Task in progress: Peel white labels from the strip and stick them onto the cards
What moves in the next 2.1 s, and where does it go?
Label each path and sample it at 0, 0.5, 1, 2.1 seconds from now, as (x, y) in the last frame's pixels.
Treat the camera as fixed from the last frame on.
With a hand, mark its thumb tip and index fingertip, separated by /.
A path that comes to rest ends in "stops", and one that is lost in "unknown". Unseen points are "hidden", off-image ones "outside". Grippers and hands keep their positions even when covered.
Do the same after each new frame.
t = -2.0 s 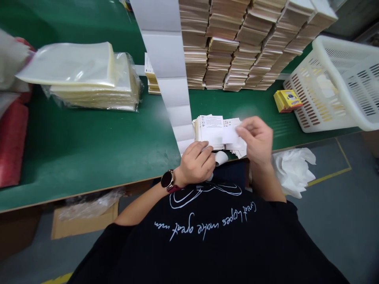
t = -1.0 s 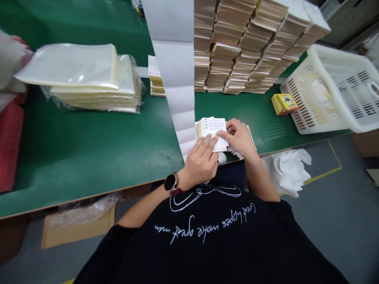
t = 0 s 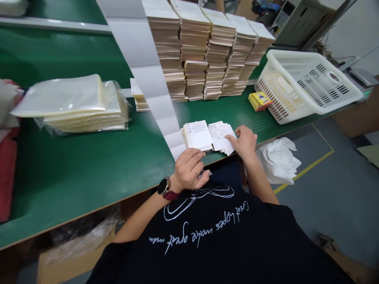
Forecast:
bunch of labeled yellow-and-white cards: (221, 136) (223, 139) (221, 153) (238, 134)
long white label strip: (151, 83) (136, 63) stops
left hand: (208, 171)/(205, 169) (244, 123)/(226, 123) (248, 129)/(227, 127) (243, 149)/(232, 134)
right hand: (227, 135)/(234, 134) (225, 158)/(237, 136) (232, 157)/(232, 144) (243, 143)/(240, 138)

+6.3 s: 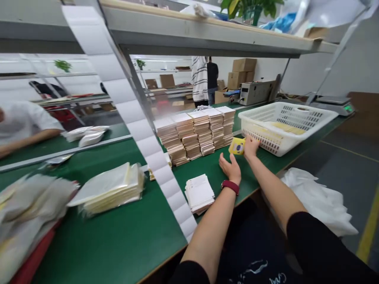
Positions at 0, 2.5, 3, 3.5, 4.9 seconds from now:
bunch of labeled yellow-and-white cards: (237, 146) (234, 157) hidden hidden (262, 144)
stack of yellow cards: hidden (254, 147) (254, 147) (254, 147) (250, 136)
right hand: (245, 135)/(241, 142) (240, 145)/(242, 150) unknown

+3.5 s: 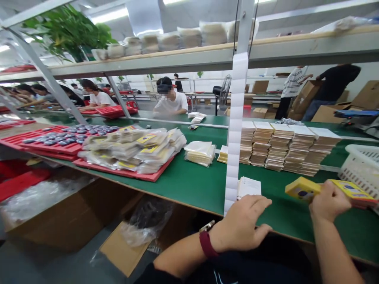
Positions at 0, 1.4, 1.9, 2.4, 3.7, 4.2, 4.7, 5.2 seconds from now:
bunch of labeled yellow-and-white cards: hidden (375, 202) (375, 202) (369, 202) (354, 200) (348, 200) (356, 202) (352, 202)
stack of yellow cards: (354, 193) (354, 180) (356, 183) (359, 187) (356, 197) (354, 196) (362, 199) (356, 199)
left hand: (273, 231)/(276, 204) (368, 175)/(357, 174) unknown

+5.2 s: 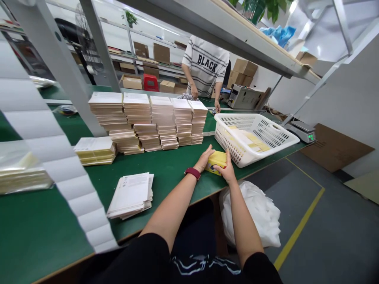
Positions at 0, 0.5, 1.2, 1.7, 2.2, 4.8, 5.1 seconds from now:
bunch of labeled yellow-and-white cards: (217, 162) (217, 161) (218, 161) (217, 162) (216, 164) (242, 109) (244, 106)
stack of yellow cards: (217, 159) (218, 158) (219, 159) (218, 160) (217, 162) (242, 109) (242, 104)
left hand: (214, 150)/(212, 144) (215, 150)/(215, 145) (214, 149)/(213, 149) (215, 150)/(213, 152) (214, 151)/(213, 154) unknown
right hand: (214, 165)/(228, 149) (214, 165)/(229, 149) (214, 165)/(226, 149) (213, 166)/(223, 151) (213, 167)/(225, 152) (248, 117)/(239, 103) (250, 103)/(243, 106)

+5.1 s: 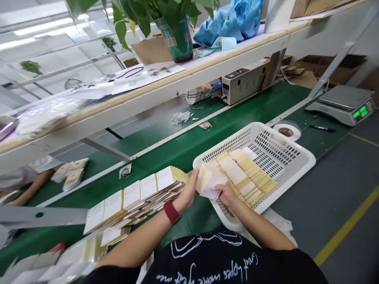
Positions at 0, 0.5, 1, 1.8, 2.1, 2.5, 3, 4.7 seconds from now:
bunch of labeled yellow-and-white cards: (210, 181) (243, 154) (271, 145) (248, 139) (240, 143) (252, 143) (268, 156) (262, 152)
stack of yellow cards: (207, 179) (241, 152) (270, 143) (248, 139) (240, 143) (252, 143) (268, 156) (262, 152)
left hand: (198, 168)/(206, 173) (229, 155)/(228, 154) (244, 150)/(237, 148) (245, 159)/(241, 156) (244, 158)/(240, 154) (242, 156)/(239, 154) (243, 157)/(239, 154) (240, 156)/(237, 154)
right hand: (211, 188)/(211, 174) (244, 158)/(245, 147) (271, 147)/(276, 139) (249, 148)/(251, 135) (245, 147)/(239, 138) (256, 148)/(254, 139) (263, 150)/(266, 150) (263, 154)/(263, 148)

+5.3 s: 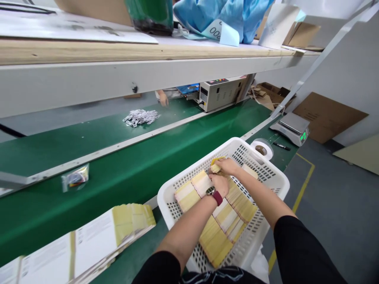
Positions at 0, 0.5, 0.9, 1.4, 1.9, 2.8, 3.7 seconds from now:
left hand: (227, 183)/(222, 179) (219, 171)/(214, 167) (218, 172)/(214, 168) (218, 170)/(213, 166) (214, 170)/(212, 164) (212, 168)/(211, 167) (218, 174)/(214, 171)
right hand: (219, 170)/(216, 166) (213, 177)/(209, 168) (215, 162)/(216, 160) (220, 166)/(220, 166) (224, 167)/(222, 165) (216, 169)/(216, 170) (227, 168)/(230, 166)

